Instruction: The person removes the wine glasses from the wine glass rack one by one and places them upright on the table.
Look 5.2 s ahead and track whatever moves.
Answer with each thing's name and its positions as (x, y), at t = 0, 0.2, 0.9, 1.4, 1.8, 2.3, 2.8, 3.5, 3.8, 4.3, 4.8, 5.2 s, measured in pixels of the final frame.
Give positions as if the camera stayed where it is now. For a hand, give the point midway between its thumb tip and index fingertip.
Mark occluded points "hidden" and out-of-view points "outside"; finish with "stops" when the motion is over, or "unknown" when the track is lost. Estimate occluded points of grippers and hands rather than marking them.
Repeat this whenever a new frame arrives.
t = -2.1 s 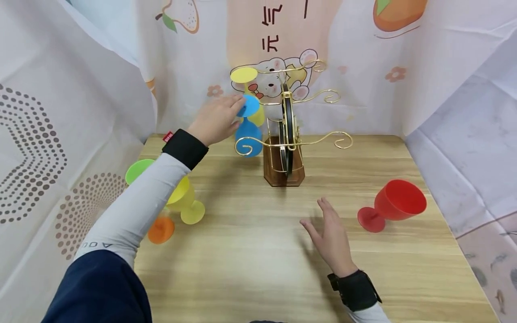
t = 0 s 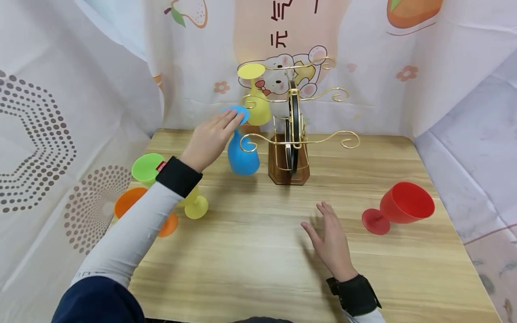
blue plastic wine glass: (242, 147) (229, 158) (261, 203) (277, 205) (283, 211) (309, 201) (349, 180) (362, 177) (362, 177) stops
left hand: (242, 120) (227, 133) (238, 187) (243, 193) (247, 203) (259, 207) (254, 205) (253, 206) (252, 205) (251, 203) (244, 185) (229, 124)
right hand: (316, 216) (313, 216) (304, 222) (303, 211) (306, 211) (329, 204) (364, 191) (367, 184) (365, 184) (360, 172) (320, 204) (315, 221)

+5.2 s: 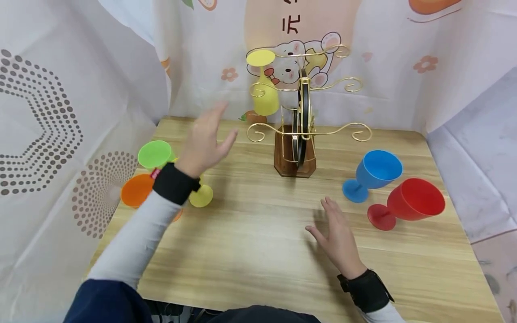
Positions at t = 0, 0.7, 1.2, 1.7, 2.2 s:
left hand: (236, 113) (259, 59) (266, 61) (260, 54) (263, 53)
right hand: (320, 216) (331, 222) (329, 218) (332, 217) (337, 223)

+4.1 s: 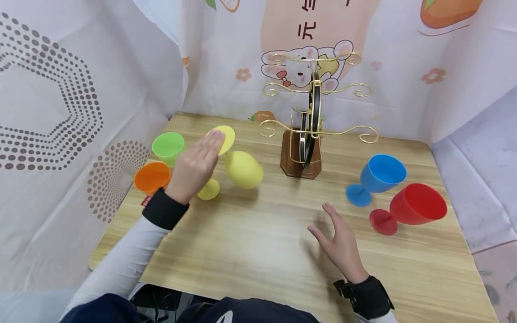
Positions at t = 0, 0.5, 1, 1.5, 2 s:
pale yellow plastic wine glass: (240, 164) (272, 185) (292, 196) (306, 199) (354, 196)
left hand: (222, 141) (252, 168) (270, 177) (274, 185) (269, 184)
right hand: (322, 217) (314, 212) (315, 202) (330, 203) (366, 214)

